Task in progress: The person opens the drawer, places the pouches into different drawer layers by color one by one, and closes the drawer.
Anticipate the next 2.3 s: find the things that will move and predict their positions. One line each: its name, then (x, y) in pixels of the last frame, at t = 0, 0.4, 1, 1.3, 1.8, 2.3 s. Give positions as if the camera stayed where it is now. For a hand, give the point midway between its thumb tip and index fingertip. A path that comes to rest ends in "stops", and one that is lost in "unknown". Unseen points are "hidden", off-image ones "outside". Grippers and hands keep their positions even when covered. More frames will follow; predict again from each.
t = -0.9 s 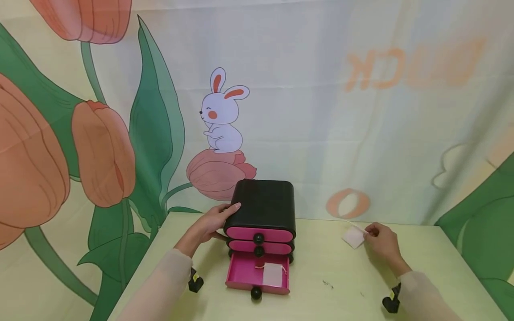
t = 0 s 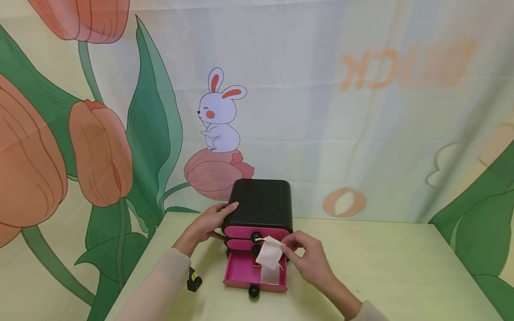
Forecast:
small pale pink drawstring pouch: (270, 253) (254, 265) (248, 270) stops
right hand: (280, 239) (264, 252) (258, 256) (258, 259) (252, 294) (255, 282)

